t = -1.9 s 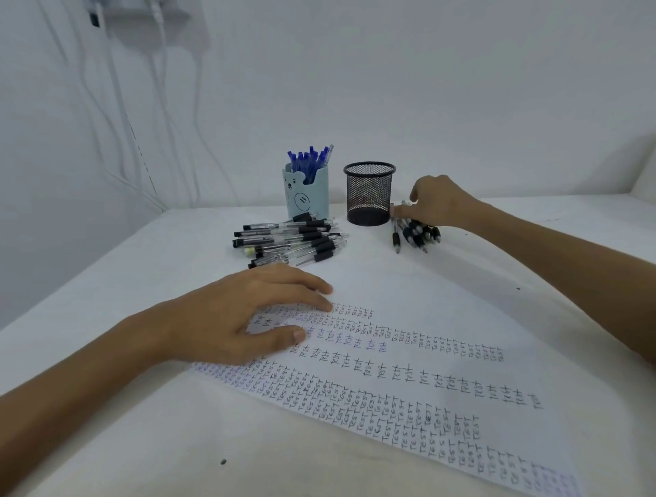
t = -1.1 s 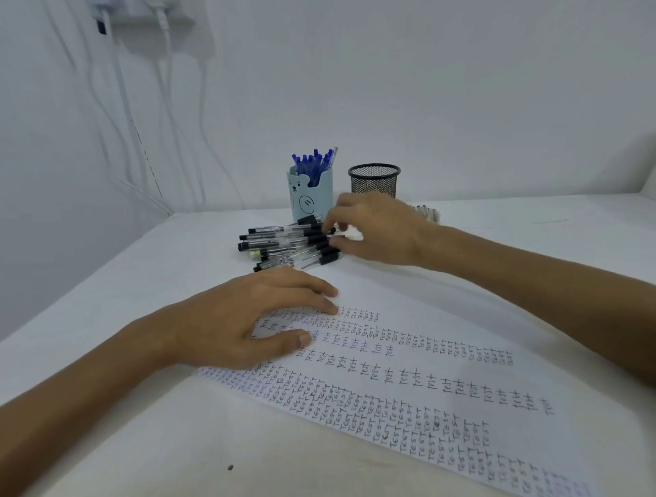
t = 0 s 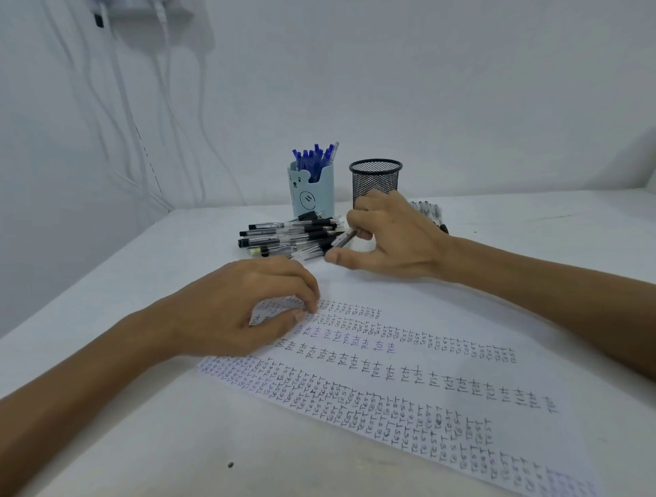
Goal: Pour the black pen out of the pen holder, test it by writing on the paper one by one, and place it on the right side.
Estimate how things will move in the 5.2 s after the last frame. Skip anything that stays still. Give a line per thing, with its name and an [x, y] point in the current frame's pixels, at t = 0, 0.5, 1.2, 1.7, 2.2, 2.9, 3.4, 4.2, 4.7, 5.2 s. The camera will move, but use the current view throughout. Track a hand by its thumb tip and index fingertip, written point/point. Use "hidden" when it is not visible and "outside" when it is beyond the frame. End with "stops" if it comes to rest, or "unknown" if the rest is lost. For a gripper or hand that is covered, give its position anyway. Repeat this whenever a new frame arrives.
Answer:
clear pen with black grip: [344, 239] [393, 240] [417, 246] [416, 250] [415, 250] [414, 250] [414, 248] [406, 245] [424, 223] hidden
left hand: [304, 309]/[316, 307] [322, 345]/[348, 300] [331, 359]/[355, 298] [325, 360]/[351, 299] [322, 358]/[356, 314] [325, 358]/[349, 300] [325, 355]/[347, 303] [311, 329]/[332, 292] [312, 326]/[332, 288] [305, 324]/[330, 294]
right hand: [329, 250]/[370, 242] [368, 217]/[379, 222] [378, 278]/[382, 283] [382, 294]/[393, 299] [382, 292]/[393, 298] [381, 290]/[394, 296] [384, 286]/[396, 293] [412, 208]/[393, 242] [409, 194]/[421, 221] [414, 189]/[429, 205]

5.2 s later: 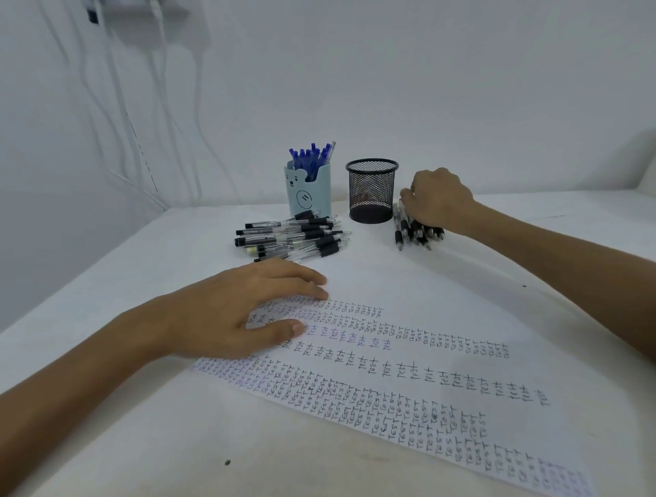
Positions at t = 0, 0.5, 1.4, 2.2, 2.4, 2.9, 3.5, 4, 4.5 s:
clear pen with black grip: hidden hidden [341, 235] [418, 222] [422, 243] [420, 253] [419, 253] [418, 251] [420, 247]
left hand: [302, 322]/[327, 293] [303, 310]/[319, 296] [275, 273]/[288, 276] [359, 316]/[346, 287] [367, 326]/[350, 285] stops
right hand: [410, 188]/[425, 204] [329, 238]/[323, 230] [345, 225]/[349, 231] [409, 189]/[376, 230] [383, 268]/[383, 272] [388, 296]/[393, 300] [388, 299]/[394, 304] [386, 295]/[392, 301] [388, 293]/[394, 299]

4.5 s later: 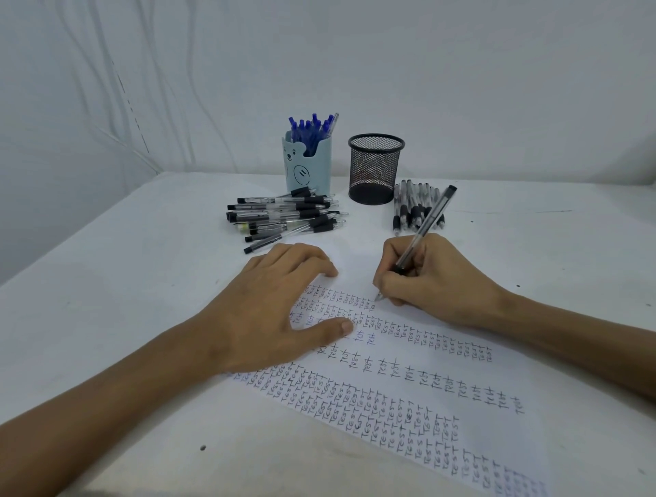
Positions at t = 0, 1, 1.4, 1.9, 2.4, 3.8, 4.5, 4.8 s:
clear pen with black grip: [416, 241] [408, 237] [418, 218] [418, 203] hidden hidden hidden hidden
clear pen with black grip: hidden hidden hidden hidden hidden [376, 216] [402, 240] [408, 241]
white paper sheet with handwriting: [377, 355] [377, 355] [377, 355] [377, 355] [377, 355] [377, 355] [365, 343] [366, 344]
left hand: [350, 321]/[341, 272] [345, 314]/[337, 273] [343, 312]/[337, 273] [344, 313]/[338, 275] [331, 291]/[331, 272] [352, 337]/[346, 281] [344, 344]/[345, 271] [354, 343]/[347, 273]
right hand: [378, 285]/[384, 292] [412, 200]/[391, 233] [402, 187]/[395, 220] [417, 175]/[433, 179] [396, 170]/[396, 173] [352, 203]/[372, 215] [364, 260]/[363, 268] [372, 267]/[380, 278]

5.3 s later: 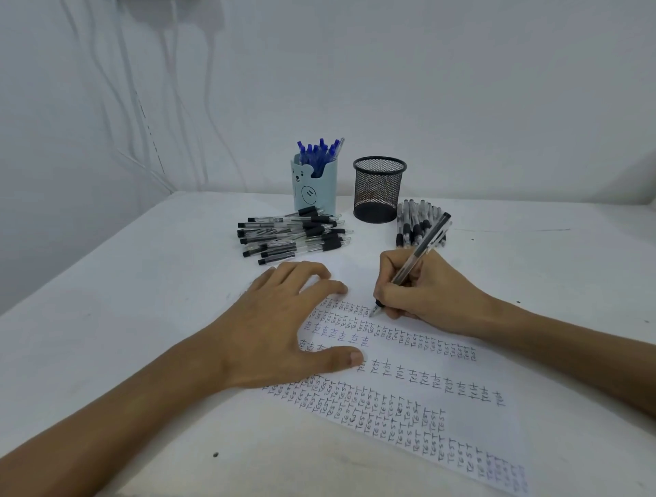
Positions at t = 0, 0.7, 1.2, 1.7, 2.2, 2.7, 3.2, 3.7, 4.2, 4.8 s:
clear pen with black grip: [412, 262] [411, 259] [412, 258] [412, 255] [420, 242] [407, 253] [409, 238] [414, 222] hidden hidden
right hand: [377, 294]/[388, 299] [378, 288]/[390, 297] [378, 285]/[389, 295] [378, 281]/[388, 292] [384, 238]/[391, 268] [405, 226]/[385, 253] [396, 213]/[387, 240] [409, 194]/[426, 200] [398, 195]/[411, 206] [420, 197]/[424, 203]

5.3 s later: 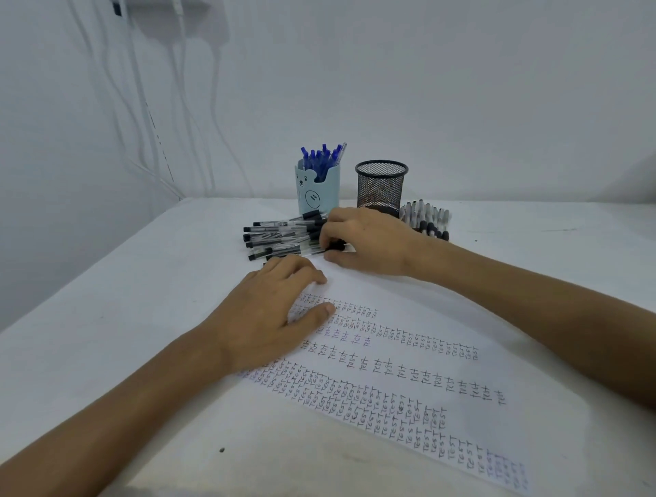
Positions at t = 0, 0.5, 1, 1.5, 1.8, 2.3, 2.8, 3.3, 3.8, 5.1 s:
clear pen with black grip: [308, 253] [325, 253] [377, 228] [408, 243] [413, 252] [412, 260] [411, 260] [410, 261] [411, 258] [415, 249]
left hand: [331, 305]/[328, 283] [330, 298]/[330, 288] [350, 323]/[349, 297] [362, 354]/[360, 300] [362, 353]/[364, 303] [362, 354]/[371, 314] stops
right hand: [325, 252]/[325, 246] [337, 246]/[329, 239] [354, 230]/[398, 239] [387, 229]/[372, 265] [384, 283]/[383, 293] [382, 295]/[387, 301] [379, 294]/[386, 301] [381, 294]/[386, 301] [384, 294]/[391, 300] [388, 278]/[399, 289]

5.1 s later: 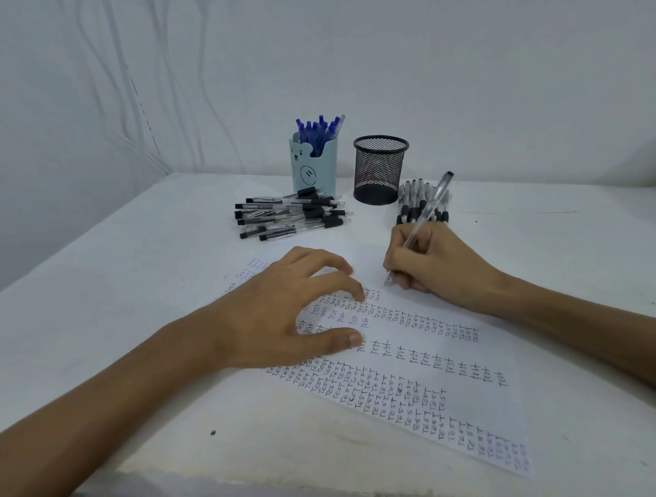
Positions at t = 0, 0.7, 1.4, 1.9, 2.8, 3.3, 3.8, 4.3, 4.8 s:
clear pen with black grip: [419, 225] [422, 225] [438, 197] [438, 205] hidden hidden hidden hidden hidden
clear pen with black grip: [302, 230] [302, 230] [302, 230] [302, 230] [305, 228] [323, 226] [371, 192] [429, 206] [425, 240]
left hand: [359, 336]/[366, 296] [315, 280]/[320, 270] [318, 282]/[321, 269] [317, 282]/[321, 269] [303, 268]/[302, 260] [302, 267]/[310, 262] [330, 291]/[334, 279] [354, 333]/[363, 301] [353, 332]/[366, 302]
right hand: [387, 258]/[398, 269] [414, 211]/[393, 226] [439, 185]/[455, 196] [441, 183]/[457, 199] [321, 223]/[322, 217] [348, 217]/[347, 216] [338, 212]/[380, 215] [389, 219]/[388, 237] [390, 274]/[397, 280]

